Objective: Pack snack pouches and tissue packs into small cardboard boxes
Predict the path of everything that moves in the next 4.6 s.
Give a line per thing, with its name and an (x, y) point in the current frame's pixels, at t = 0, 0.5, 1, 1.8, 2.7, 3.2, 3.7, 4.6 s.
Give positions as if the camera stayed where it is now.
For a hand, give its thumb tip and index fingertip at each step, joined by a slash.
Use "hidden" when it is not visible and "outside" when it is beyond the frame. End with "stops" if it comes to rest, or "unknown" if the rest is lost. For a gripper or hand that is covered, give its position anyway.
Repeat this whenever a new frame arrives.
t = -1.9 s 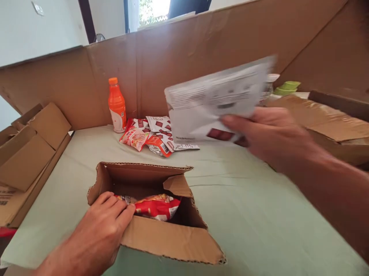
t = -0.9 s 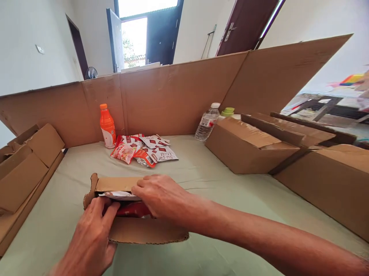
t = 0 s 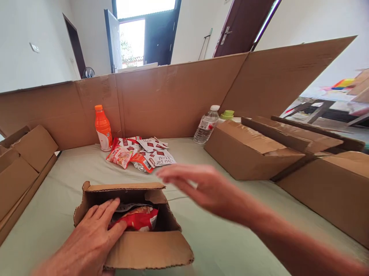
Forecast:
small cardboard box: (135, 228) (135, 228) (135, 228) (140, 229) (135, 225) (133, 227) (136, 228) (136, 220)
white Super Meal pouch: (152, 144) (150, 143) (150, 144) (184, 124) (116, 207) (126, 203) stops
white Super Meal pouch: (160, 158) (160, 158) (160, 158) (160, 158) (160, 158) (160, 158) (164, 159) (172, 167)
red snack bag: (137, 219) (139, 221) (140, 222) (139, 219) (138, 220) (137, 219) (139, 217) (130, 223)
right hand: (165, 175)/(152, 176) (152, 154)/(152, 149) (156, 154)/(156, 149) (187, 141)/(194, 152) (136, 205)/(128, 209) (175, 179)/(166, 175) (160, 164)/(160, 161) (139, 173)/(144, 181)

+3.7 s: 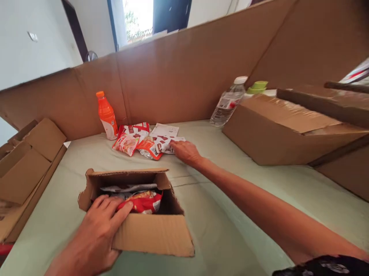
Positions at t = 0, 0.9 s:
small cardboard box: (138, 213) (138, 206)
white Super Meal pouch: (172, 145) (176, 153)
red snack bag: (141, 202) (131, 208)
left hand: (111, 240)/(135, 208) (97, 215)/(96, 199)
right hand: (167, 150)/(167, 147) (141, 160)/(147, 168)

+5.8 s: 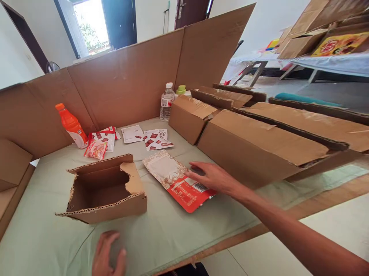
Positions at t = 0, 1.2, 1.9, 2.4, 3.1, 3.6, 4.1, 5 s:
small cardboard box: (107, 193) (107, 193) (107, 193) (107, 193) (112, 188) (123, 199) (124, 195) (122, 196)
red and white Three Squirrels pouch: (178, 180) (156, 222) (153, 220) (151, 228) (107, 145) (91, 185) (103, 194) (124, 210)
left hand: (121, 241)/(120, 228) (128, 206)/(132, 208) (128, 209)/(120, 194) (132, 218)/(128, 219) (75, 209)/(86, 209) (83, 234)/(87, 239) (76, 228)/(84, 229) (88, 227)/(100, 228)
right hand: (187, 173)/(186, 168) (161, 195)/(158, 195) (166, 205)/(153, 192) (146, 218)/(140, 221) (99, 138)/(103, 135) (82, 176)/(87, 176) unknown

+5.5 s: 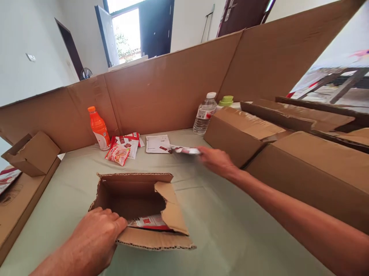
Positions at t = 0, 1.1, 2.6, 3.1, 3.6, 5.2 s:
small cardboard box: (141, 213) (140, 219) (143, 212) (144, 215) (147, 223) (147, 208)
white Super Meal pouch: (184, 150) (156, 217) (138, 217) (138, 217) hidden hidden
white Super Meal pouch: (157, 143) (157, 143) (157, 143) (170, 152) (143, 191) (136, 206)
white Super Meal pouch: (129, 144) (129, 144) (129, 144) (129, 144) (129, 144) (167, 168)
left hand: (107, 238)/(119, 239) (106, 236)/(129, 230) (111, 227)/(122, 227) (113, 246)/(124, 231) (113, 237)/(121, 227) (118, 225)/(123, 225)
right hand: (194, 152)/(193, 153) (175, 231)/(154, 208) (161, 156)/(156, 145) (174, 152)/(175, 159) (156, 197)/(156, 202) (174, 161)/(177, 162)

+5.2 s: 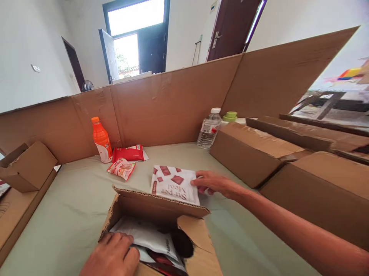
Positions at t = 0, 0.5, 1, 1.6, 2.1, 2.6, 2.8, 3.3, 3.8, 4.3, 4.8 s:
small cardboard box: (159, 238) (154, 245) (163, 260) (161, 256) (161, 253) (159, 254) (160, 251) (163, 243) (166, 269) (164, 269) (163, 266)
white Super Meal pouch: (175, 185) (192, 199) (271, 135) (149, 239) (150, 234) (150, 235) (150, 235) (150, 235) (150, 235) hidden hidden
left hand: (124, 261)/(130, 261) outside/(131, 264) outside/(131, 274) outside/(134, 267) outside/(133, 269) outside/(101, 246) (114, 253)/(104, 219) (118, 234)/(125, 217) outside outside outside
right hand: (183, 178)/(186, 178) (187, 191)/(191, 187) (257, 183)/(234, 151) (176, 230)/(175, 244) (152, 225)/(149, 230) outside/(200, 239) outside/(192, 245) outside/(184, 222) outside (133, 264)/outside (130, 258)/outside

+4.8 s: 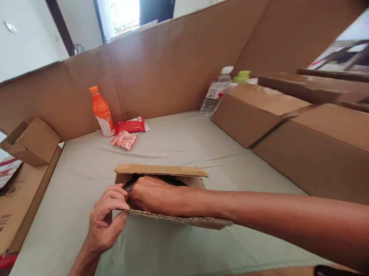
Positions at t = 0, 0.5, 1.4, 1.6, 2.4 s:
small cardboard box: (164, 199) (160, 194) (154, 184) (159, 185) hidden
left hand: (127, 211)/(131, 211) (124, 189)/(123, 176) (123, 189)/(130, 178) (128, 184)/(136, 174) (158, 202)/(160, 189)
right hand: (136, 202)/(145, 212) (200, 191)/(178, 160) (187, 214)/(161, 183) (190, 215)/(168, 186) (214, 135)/(217, 121)

